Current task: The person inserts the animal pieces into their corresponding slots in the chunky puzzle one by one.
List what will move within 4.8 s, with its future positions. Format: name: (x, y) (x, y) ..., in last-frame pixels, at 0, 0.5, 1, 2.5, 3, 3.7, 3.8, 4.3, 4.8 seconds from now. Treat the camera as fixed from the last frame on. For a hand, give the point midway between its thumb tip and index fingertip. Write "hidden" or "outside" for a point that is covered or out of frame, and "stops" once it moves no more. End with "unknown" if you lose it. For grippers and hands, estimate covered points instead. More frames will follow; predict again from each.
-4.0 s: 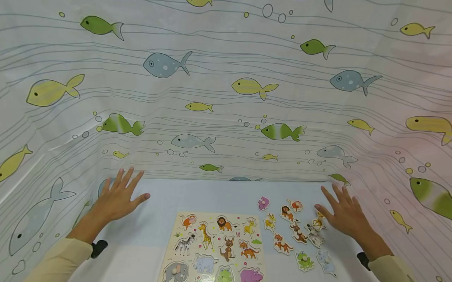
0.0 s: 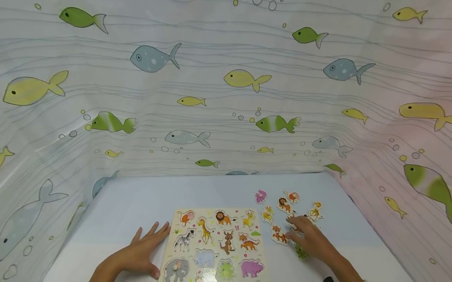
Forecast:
orange tiger puzzle piece: (280, 236) (280, 236) (280, 236) (279, 234) (279, 233) (278, 232) (277, 232) (271, 231) (257, 234)
right hand: (283, 229) (280, 231) (278, 234) (275, 236) (275, 235) (274, 233) (274, 233) (266, 233) (253, 235)

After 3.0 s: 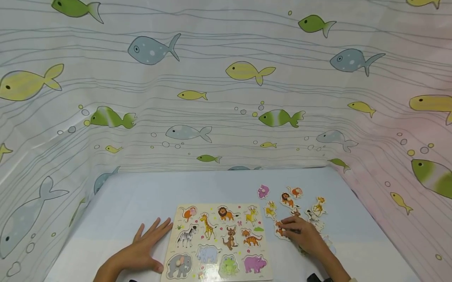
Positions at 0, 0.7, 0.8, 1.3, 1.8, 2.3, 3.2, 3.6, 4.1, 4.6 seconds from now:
orange tiger puzzle piece: (282, 230) (281, 228) (280, 229) (274, 228) (260, 230) (251, 233) (249, 235) stops
right hand: (278, 231) (277, 229) (277, 230) (269, 229) (256, 231) (247, 234) (245, 238) stops

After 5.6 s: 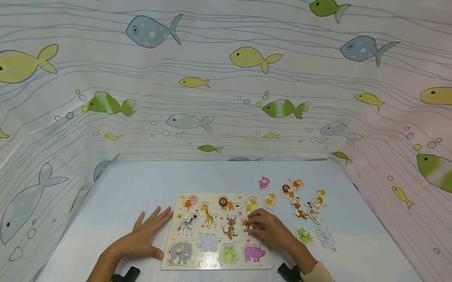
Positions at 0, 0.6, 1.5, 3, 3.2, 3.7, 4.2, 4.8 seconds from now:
right hand: (244, 230) (258, 214) (294, 191) (299, 179) (297, 180) (295, 182) stops

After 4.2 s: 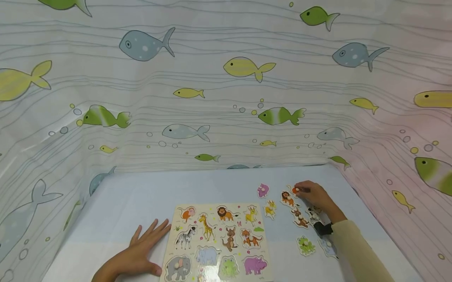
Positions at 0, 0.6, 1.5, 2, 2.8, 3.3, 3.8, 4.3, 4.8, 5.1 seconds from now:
orange monkey puzzle piece: (296, 190) (296, 190) (296, 188) (291, 185) (266, 187) (250, 190) (236, 193) (218, 197) (202, 202) (195, 205)
right hand: (293, 191) (293, 189) (294, 187) (289, 183) (263, 185) (247, 189) (233, 192) (216, 196) (200, 201) (193, 204)

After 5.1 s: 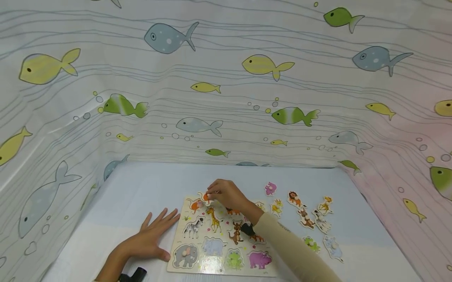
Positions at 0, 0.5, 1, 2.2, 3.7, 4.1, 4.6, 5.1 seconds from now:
orange monkey puzzle piece: (206, 197) (202, 200) (197, 201) stops
right hand: (203, 197) (198, 199) (193, 201) (190, 206) (189, 206) (189, 203) (202, 192) (249, 179)

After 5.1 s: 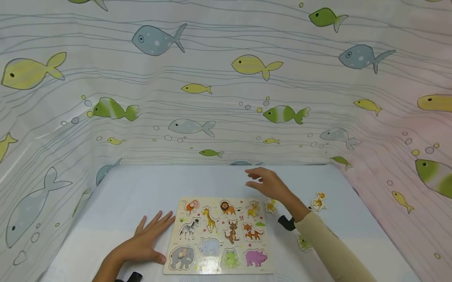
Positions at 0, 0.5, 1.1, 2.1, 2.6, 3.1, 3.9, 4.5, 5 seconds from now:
yellow giraffe puzzle piece: (319, 202) (319, 202) (319, 202) (318, 201) (318, 200) (318, 201) (319, 201) (319, 197) (301, 193)
right hand: (242, 178) (293, 175) (318, 188) (319, 197) (317, 199) (317, 198) (318, 197) (317, 193) (297, 189)

